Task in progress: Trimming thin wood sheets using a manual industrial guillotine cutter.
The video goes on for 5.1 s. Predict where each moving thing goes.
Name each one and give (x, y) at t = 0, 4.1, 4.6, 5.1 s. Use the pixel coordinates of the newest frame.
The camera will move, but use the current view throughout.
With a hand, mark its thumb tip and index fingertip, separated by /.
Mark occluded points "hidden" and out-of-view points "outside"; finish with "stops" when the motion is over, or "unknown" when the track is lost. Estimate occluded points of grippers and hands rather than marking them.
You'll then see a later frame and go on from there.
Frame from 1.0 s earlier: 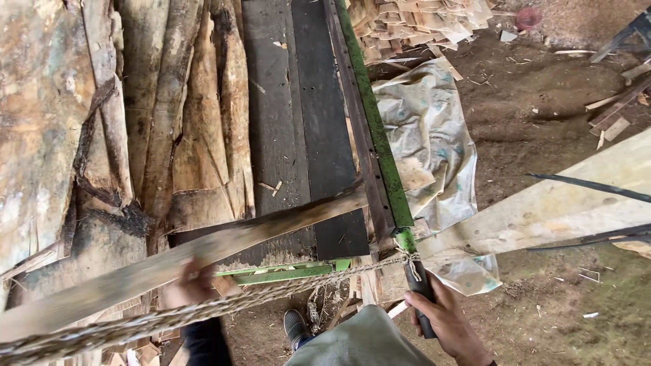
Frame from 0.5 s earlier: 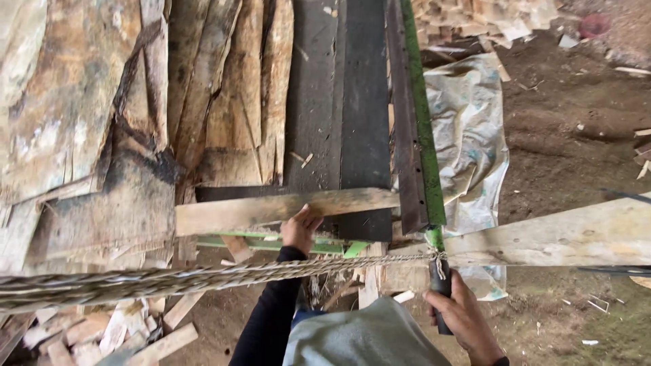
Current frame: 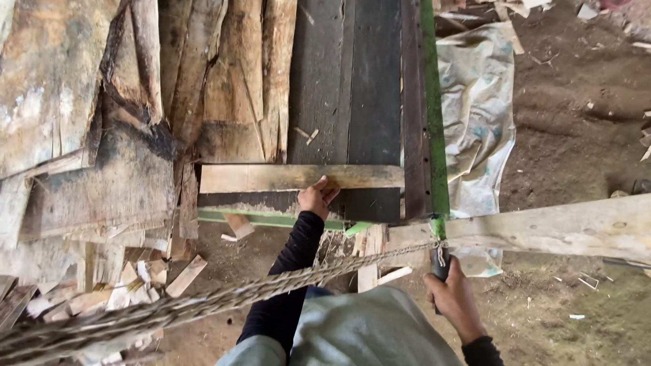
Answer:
green guillotine blade arm with black handle: (425, 132) (393, 187) stops
thin dark wood sliver: hidden (211, 107) (332, 208) (401, 302)
left hand: (322, 181)/(328, 180) (219, 157)/(216, 144) (294, 238)/(296, 223) (190, 211)/(173, 197)
right hand: (426, 278)/(439, 265) (309, 255)/(327, 222) (340, 264)/(345, 249) (389, 340)/(394, 335)

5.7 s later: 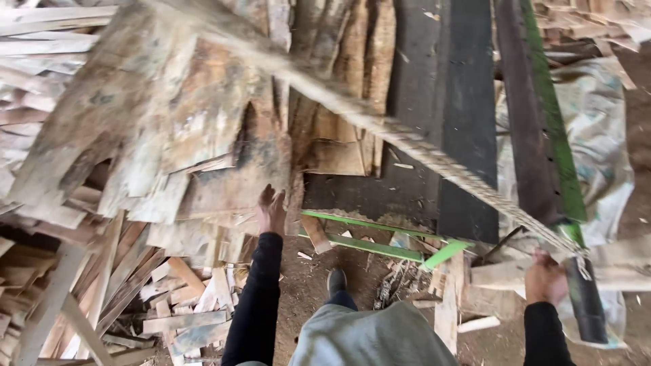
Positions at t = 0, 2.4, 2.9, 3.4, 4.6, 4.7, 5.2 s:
green guillotine blade arm with black handle: (542, 142) (542, 142) (542, 142) (542, 142) (549, 86) (557, 80) (527, 81)
wide stained orange-brown veneer sheet: (212, 86) (290, 188) (354, 155) (388, 171) (417, 143) (417, 144) (408, 126)
right hand: (543, 257)/(555, 253) (369, 254)/(371, 230) (292, 228)/(304, 197) (433, 287)/(466, 271) (551, 282)/(563, 260) (566, 281)/(578, 256) (566, 277)/(573, 250)

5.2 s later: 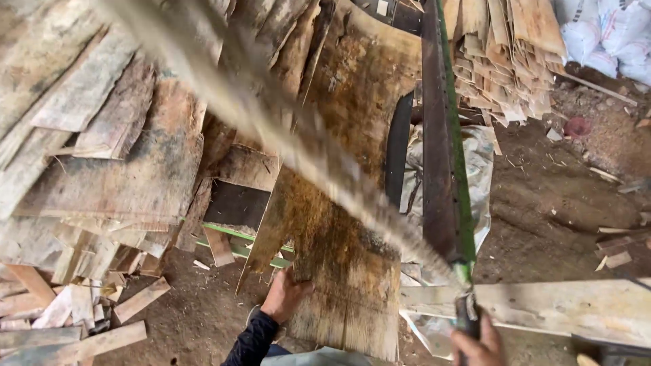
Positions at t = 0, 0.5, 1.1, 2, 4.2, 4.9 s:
green guillotine blade arm with black handle: (446, 163) (449, 166) (464, 173) (433, 173) (523, 182) (479, 179)
wide stained orange-brown veneer sheet: (344, 173) (353, 161) (367, 129) (368, 127) (343, 181) (352, 179)
left hand: (290, 268)/(301, 271) (295, 237)/(311, 234) (337, 194)/(334, 186) (335, 195)/(329, 172) (297, 318)/(294, 314) unknown
right hand: (449, 331)/(458, 306) (454, 332)/(462, 306) (454, 327)/(468, 311) (397, 340)/(412, 328) (447, 344)/(468, 309) (419, 333)/(436, 313)

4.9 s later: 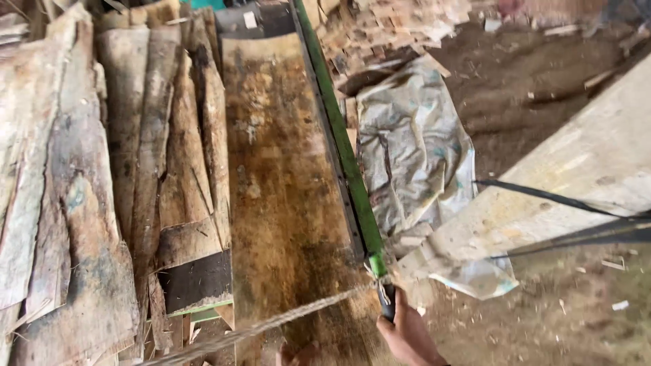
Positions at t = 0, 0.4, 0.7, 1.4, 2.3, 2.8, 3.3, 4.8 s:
green guillotine blade arm with black handle: (341, 153) (326, 154) (332, 151) (347, 147) (346, 149) (343, 149) (346, 154) (328, 156)
wide stained orange-brown veneer sheet: (283, 196) (283, 193) (281, 157) (283, 128) (283, 134) (280, 142) (270, 140) (285, 196)
right hand: (381, 314)/(393, 285) (369, 313)/(382, 287) (375, 309)/(390, 283) (381, 313)/(396, 279) (387, 313)/(407, 279) (398, 303)/(412, 270) (400, 309)/(408, 285) (378, 313)/(393, 288)

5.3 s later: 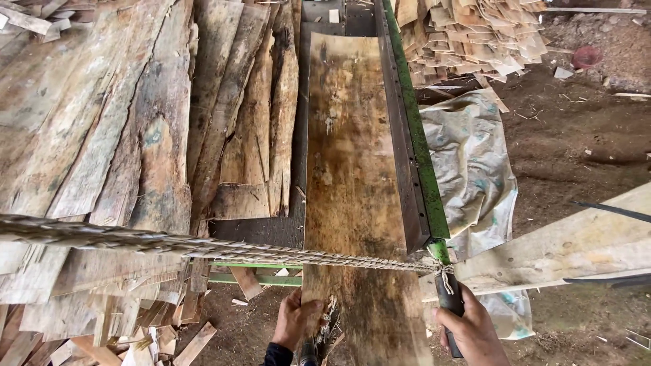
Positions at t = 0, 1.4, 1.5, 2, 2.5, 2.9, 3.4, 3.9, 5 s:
green guillotine blade arm with black handle: (413, 147) (414, 142) (416, 143) (417, 135) (418, 140) (418, 139) (422, 138) (422, 134) (411, 139)
wide stained orange-brown veneer sheet: (356, 188) (349, 179) (351, 178) (341, 173) (344, 173) (345, 172) (351, 175) (355, 172) (347, 167)
left hand: (317, 301)/(318, 296) (301, 296)/(306, 298) (302, 294)/(306, 296) (302, 307)/(306, 304) (298, 283)/(311, 289) (297, 288)/(311, 291) (313, 288)/(317, 294) (319, 282)/(320, 285) (306, 278)/(304, 278)
right hand: (430, 304)/(443, 285) (424, 309)/(435, 275) (423, 309)/(434, 274) (424, 311)/(435, 270) (426, 311)/(434, 268) (427, 312)/(436, 267) (426, 313)/(435, 268) (425, 310)/(432, 270) (417, 308)/(431, 263)

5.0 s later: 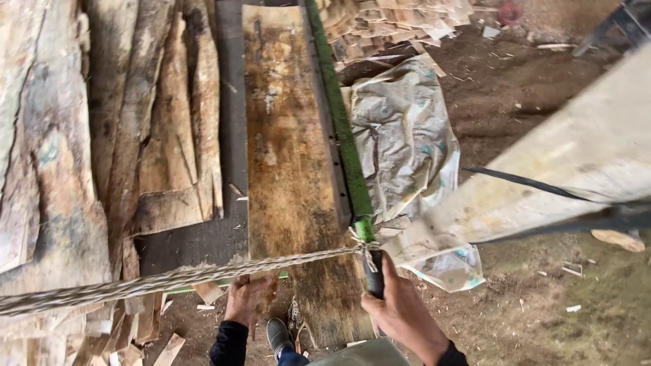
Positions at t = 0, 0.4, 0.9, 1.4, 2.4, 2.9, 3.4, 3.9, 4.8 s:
wide stained orange-brown veneer sheet: (291, 163) (296, 170) (293, 168) (298, 120) (293, 120) (291, 125) (280, 134) (299, 176) (300, 178)
left hand: (262, 282)/(262, 282) (262, 274)/(270, 271) (267, 276)/(271, 266) (275, 198)/(279, 198) (274, 208)/(275, 202) (278, 206)/(280, 201) (271, 208)/(267, 195) (290, 310)/(289, 307) (281, 293)/(282, 290)
right hand: (365, 295)/(375, 249) (374, 296)/(386, 260) (369, 296)/(388, 260) (373, 299)/(393, 263) (375, 298)/(393, 263) (380, 296)/(393, 271) (392, 298)/(397, 272) (391, 298)/(395, 272) (358, 302)/(370, 268)

